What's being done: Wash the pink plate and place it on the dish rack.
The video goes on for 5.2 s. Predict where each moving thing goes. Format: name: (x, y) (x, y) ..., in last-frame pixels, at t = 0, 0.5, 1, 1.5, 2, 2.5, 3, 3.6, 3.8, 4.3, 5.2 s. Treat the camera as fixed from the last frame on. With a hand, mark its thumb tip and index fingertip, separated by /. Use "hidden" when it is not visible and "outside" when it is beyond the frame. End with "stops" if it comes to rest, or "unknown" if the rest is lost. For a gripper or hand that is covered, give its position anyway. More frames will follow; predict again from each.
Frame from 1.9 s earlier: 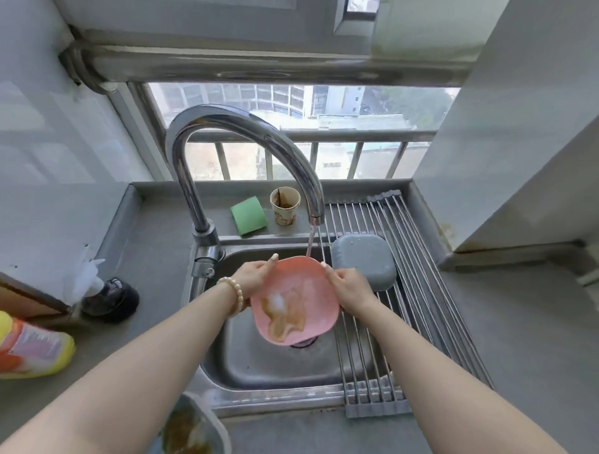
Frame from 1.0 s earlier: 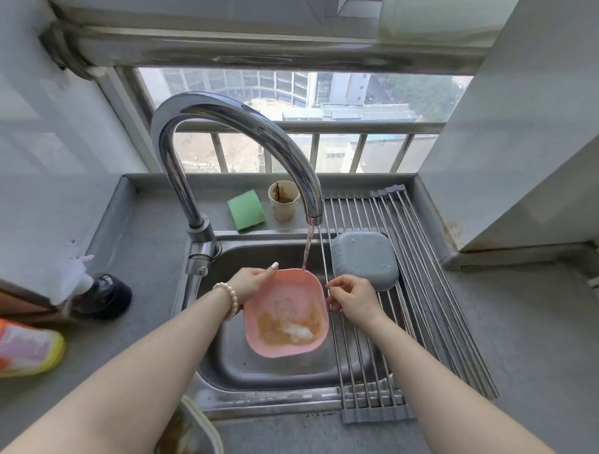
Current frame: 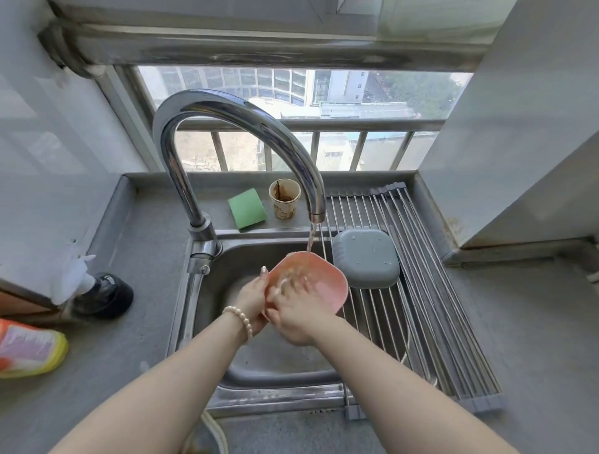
pink square plate: (307, 286) (281, 300) (262, 329) (318, 339) (356, 334) (357, 329) (368, 325) (357, 333) (349, 333) (298, 274) (293, 262)
roll-up metal dish rack: (402, 295) (402, 295) (402, 295) (397, 298) (439, 293) (431, 294) (419, 291) (404, 293) stops
gray square plate: (366, 257) (366, 257) (366, 257) (366, 257) (403, 255) (394, 260) (375, 254) (361, 258) stops
left hand: (267, 268)/(285, 278) (245, 282)/(257, 296) (250, 317)/(264, 298) (318, 334)/(299, 320) (364, 329)/(335, 320) (357, 322)/(335, 321) (377, 331)/(350, 319) (371, 334)/(333, 335) (357, 318)/(324, 336) (270, 293)/(280, 274) (261, 262)/(265, 248)
right hand: (264, 309)/(269, 279) (271, 311)/(281, 300) (344, 306)/(345, 311) (453, 322)/(473, 335) (491, 311)/(508, 314) (472, 309)/(491, 314) (476, 310)/(478, 317) (467, 313)/(480, 324) (476, 305)/(491, 313) (303, 283)/(297, 278) (286, 316)/(273, 280)

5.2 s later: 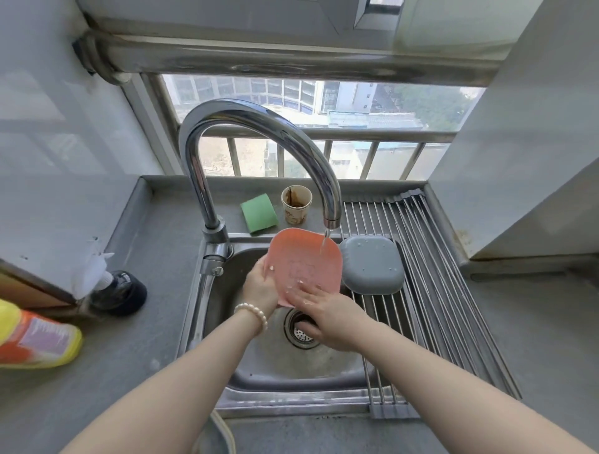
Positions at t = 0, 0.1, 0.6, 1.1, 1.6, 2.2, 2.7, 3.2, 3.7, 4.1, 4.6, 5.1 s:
pink square plate: (304, 267) (301, 272) (299, 288) (301, 276) (290, 306) (297, 292) (292, 299) (311, 295) (312, 302) (314, 292) (277, 289) (291, 302)
gray square plate: (372, 265) (372, 265) (372, 265) (372, 265) (371, 261) (383, 259) stops
curved chrome faucet spout: (260, 118) (260, 118) (260, 118) (260, 118) (260, 118) (260, 118) (260, 118) (260, 118) (254, 127) stops
left hand: (272, 265)/(277, 251) (267, 268)/(273, 244) (269, 277)/(280, 299) (277, 284)/(277, 280) (258, 319)/(268, 283) (272, 289)/(270, 267) (282, 282)/(292, 294) (309, 275)/(295, 294) (286, 281)/(298, 291) (277, 275)/(294, 288) (236, 299)/(247, 306) (254, 292)/(270, 295)
right hand: (295, 320)/(284, 283) (299, 318)/(299, 271) (284, 331)/(279, 325) (319, 333)/(318, 310) (340, 275)/(393, 248) (361, 272)/(405, 246) (288, 298)/(311, 312) (340, 220)/(324, 225) (315, 201)/(314, 219) (303, 271)/(290, 276) (278, 293)/(297, 273) (307, 268)/(314, 280)

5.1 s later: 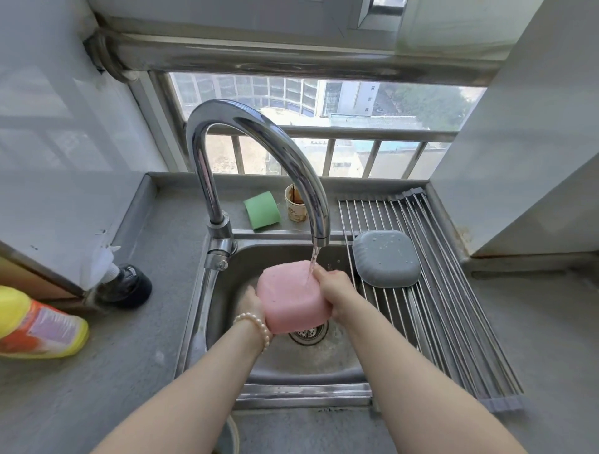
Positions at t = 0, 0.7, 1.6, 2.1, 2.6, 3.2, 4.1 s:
pink square plate: (294, 297) (305, 309) (287, 283) (304, 293) (299, 293) (316, 286) (322, 291)
left hand: (257, 286)/(273, 290) (314, 254)/(301, 273) (248, 275)/(265, 288) (269, 271)/(294, 284) (282, 301)/(290, 287) (274, 265)/(307, 266) (283, 267)/(300, 266)
right hand: (310, 264)/(316, 276) (322, 258)/(305, 283) (276, 300)/(278, 275) (332, 246)/(324, 277) (313, 290)/(314, 278) (280, 302)/(281, 263) (287, 282)/(295, 256)

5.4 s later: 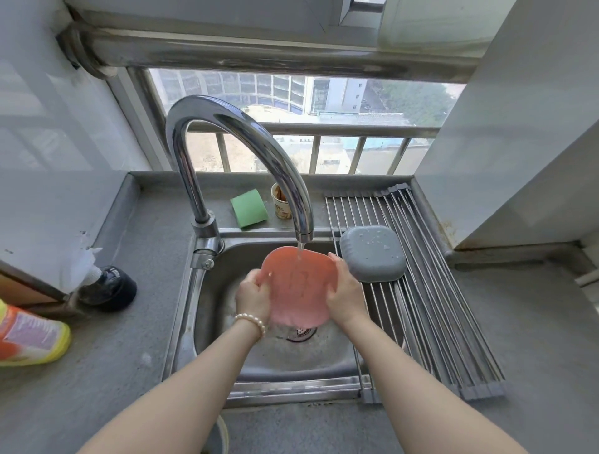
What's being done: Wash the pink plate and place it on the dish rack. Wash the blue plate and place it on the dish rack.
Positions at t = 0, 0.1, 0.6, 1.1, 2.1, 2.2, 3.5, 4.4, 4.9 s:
pink square plate: (299, 287) (299, 285) (287, 297) (278, 298) (298, 296) (298, 303) (378, 249) (377, 256) (377, 256)
light blue square plate: (214, 440) (214, 440) (214, 440) (214, 440) (214, 440) (214, 440) (214, 440) outside outside
left hand: (268, 270)/(272, 278) (266, 261)/(273, 260) (260, 270)/(271, 317) (249, 270)/(267, 274) (269, 262)/(271, 273) (283, 277)/(275, 284) (246, 343)/(255, 319) (180, 373)/(199, 373) (169, 377)/(190, 369)
right hand: (331, 282)/(327, 253) (325, 294)/(326, 265) (312, 274)/(307, 266) (296, 335)/(285, 299) (315, 282)/(321, 278) (304, 297)/(318, 296) (396, 244)/(406, 247) (168, 446)/(191, 394) (210, 406)/(199, 396)

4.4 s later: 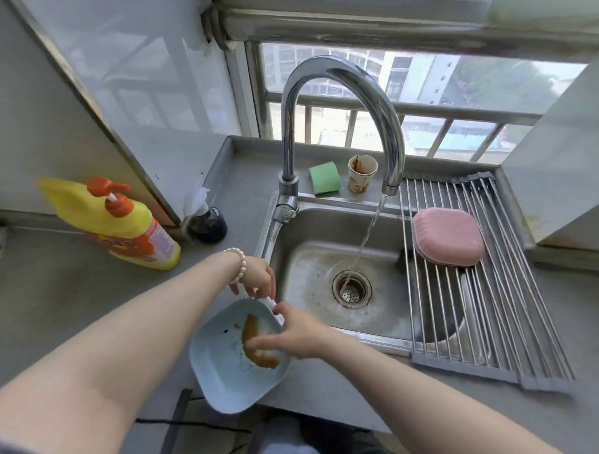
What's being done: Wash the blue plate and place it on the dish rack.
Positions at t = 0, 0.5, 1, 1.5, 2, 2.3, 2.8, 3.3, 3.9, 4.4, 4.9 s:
light blue square plate: (240, 355) (241, 340) (224, 284) (223, 273) (295, 282) (313, 267) (304, 257) (295, 248) (306, 250) (316, 245) (295, 252)
stack of pink and cream plates: hidden hidden (228, 319) (227, 314) (225, 278) stops
left hand: (260, 295)/(273, 299) (250, 297)/(265, 296) (244, 242)/(249, 241) (243, 225)/(241, 225) (294, 239)/(296, 252) (287, 229)/(290, 244) (273, 225)/(278, 224) (260, 215)/(269, 218) (272, 228)/(285, 235) (292, 215)/(313, 235) (263, 222)/(282, 240)
right hand: (251, 340)/(266, 314) (280, 326)/(270, 318) (255, 281)/(260, 278) (267, 263)/(263, 265) (307, 294)/(330, 270) (272, 301)/(275, 270) (290, 302)/(295, 265) (294, 293)/(295, 260) (305, 279)/(316, 279) (344, 201)/(354, 223) (287, 256)/(288, 232)

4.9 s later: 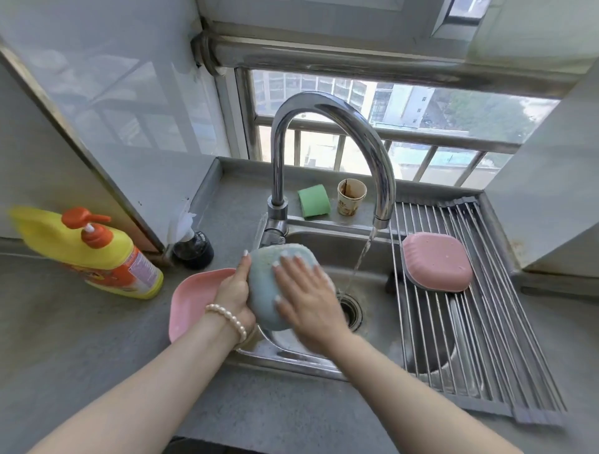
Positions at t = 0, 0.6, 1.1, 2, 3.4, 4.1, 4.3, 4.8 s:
light blue square plate: (285, 286) (303, 305) (339, 298) (347, 275) (360, 275) (361, 274) (355, 270) (331, 280)
left hand: (251, 251)/(271, 269) (277, 253)/(289, 271) (319, 258)/(326, 274) (314, 254)/(344, 270) (320, 243)/(350, 268) (322, 251)/(352, 272) (319, 248)/(345, 263) (310, 274)/(311, 282)
right hand: (276, 289)/(277, 262) (290, 246)/(304, 263) (330, 294)/(330, 291) (322, 303)/(314, 274) (385, 205)/(393, 216) (338, 273)/(357, 249) (319, 277)/(316, 248) (339, 315)/(346, 307)

